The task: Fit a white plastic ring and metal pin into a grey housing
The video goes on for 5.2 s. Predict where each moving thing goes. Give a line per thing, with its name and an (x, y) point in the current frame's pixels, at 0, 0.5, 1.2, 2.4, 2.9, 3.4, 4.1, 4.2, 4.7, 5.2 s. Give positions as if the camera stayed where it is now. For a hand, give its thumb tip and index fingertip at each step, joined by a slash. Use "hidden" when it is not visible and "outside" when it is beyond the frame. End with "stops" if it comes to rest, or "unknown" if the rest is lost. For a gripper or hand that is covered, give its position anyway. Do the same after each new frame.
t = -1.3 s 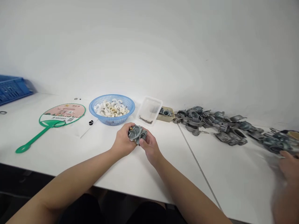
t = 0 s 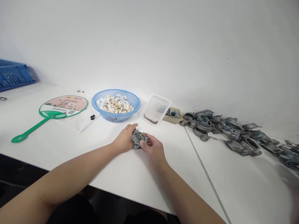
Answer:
white plastic ring: hidden hidden hidden hidden hidden hidden (136, 137) (136, 137) (136, 135) (132, 126)
left hand: (136, 142)/(138, 125) (145, 150)/(141, 127) (137, 151)/(142, 130) (114, 102)/(115, 98) (118, 99)/(117, 96) (116, 98)/(115, 95) (132, 138)/(136, 138) (131, 137)/(136, 137) (134, 137)/(138, 134) (132, 127)/(133, 122)
right hand: (141, 140)/(142, 133) (142, 138)/(147, 133) (137, 149)/(140, 132) (139, 146)/(143, 131) (141, 145)/(144, 131) (141, 144)/(144, 131) (140, 140)/(139, 135) (140, 140)/(139, 136) (135, 147)/(138, 133) (134, 148)/(138, 132)

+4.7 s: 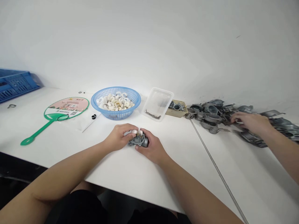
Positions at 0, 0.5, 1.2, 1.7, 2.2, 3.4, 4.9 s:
white plastic ring: (137, 132) (132, 122) (139, 136) (138, 137) (138, 138) (138, 137) (139, 135)
left hand: (134, 134)/(139, 130) (132, 123)/(133, 119) (138, 138)/(142, 131) (138, 142)/(143, 132) (139, 140)/(143, 131) (139, 140)/(143, 132) (140, 139)/(138, 136)
right hand: (137, 144)/(140, 130) (136, 146)/(140, 129) (136, 146)/(140, 129) (137, 147)/(140, 129) (137, 146)/(138, 129) (139, 148)/(141, 125) (148, 114)/(149, 112)

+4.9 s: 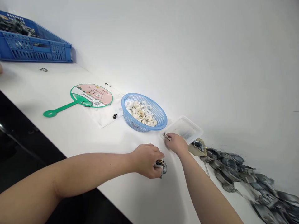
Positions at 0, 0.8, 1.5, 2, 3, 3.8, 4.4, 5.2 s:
right hand: (166, 139)/(166, 136) (165, 139)/(164, 138) (167, 140)/(164, 137) (166, 139)/(164, 136) (165, 138)/(164, 133) (167, 178)/(167, 177) (166, 177)/(166, 176) (168, 174)/(167, 177)

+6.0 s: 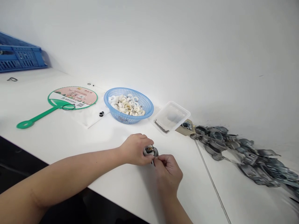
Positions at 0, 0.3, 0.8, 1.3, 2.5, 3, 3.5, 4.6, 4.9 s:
right hand: (157, 157)/(157, 161) (156, 157)/(156, 161) (155, 157)/(153, 157) (155, 159)/(154, 160) (156, 159)/(158, 152) (156, 157)/(159, 152) (155, 159)/(158, 152) (151, 157)/(154, 153) (150, 158)/(153, 152)

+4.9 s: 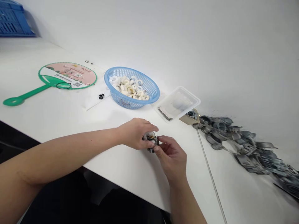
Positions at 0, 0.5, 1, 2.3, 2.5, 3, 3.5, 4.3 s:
left hand: (152, 143)/(158, 131) (152, 143)/(154, 136) (152, 143)/(150, 140) (151, 146)/(155, 139) (148, 146)/(156, 139) (148, 144)/(156, 132) (148, 143)/(154, 130) (146, 144)/(154, 130)
right hand: (155, 145)/(158, 139) (153, 146)/(155, 137) (153, 145)/(156, 137) (153, 146)/(152, 141) (153, 145)/(151, 139) (155, 144)/(153, 138) (153, 148)/(153, 139) (152, 147)/(156, 136)

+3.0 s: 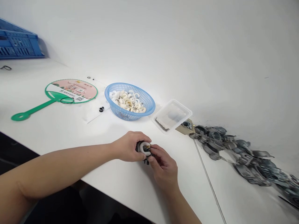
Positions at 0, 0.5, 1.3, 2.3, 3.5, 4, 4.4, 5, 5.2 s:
right hand: (151, 156)/(149, 150) (149, 159)/(149, 150) (148, 159)/(152, 147) (149, 158)/(152, 147) (149, 157)/(153, 146) (149, 159)/(154, 147) (150, 157)/(153, 148) (152, 153)/(157, 150) (153, 154)/(158, 149)

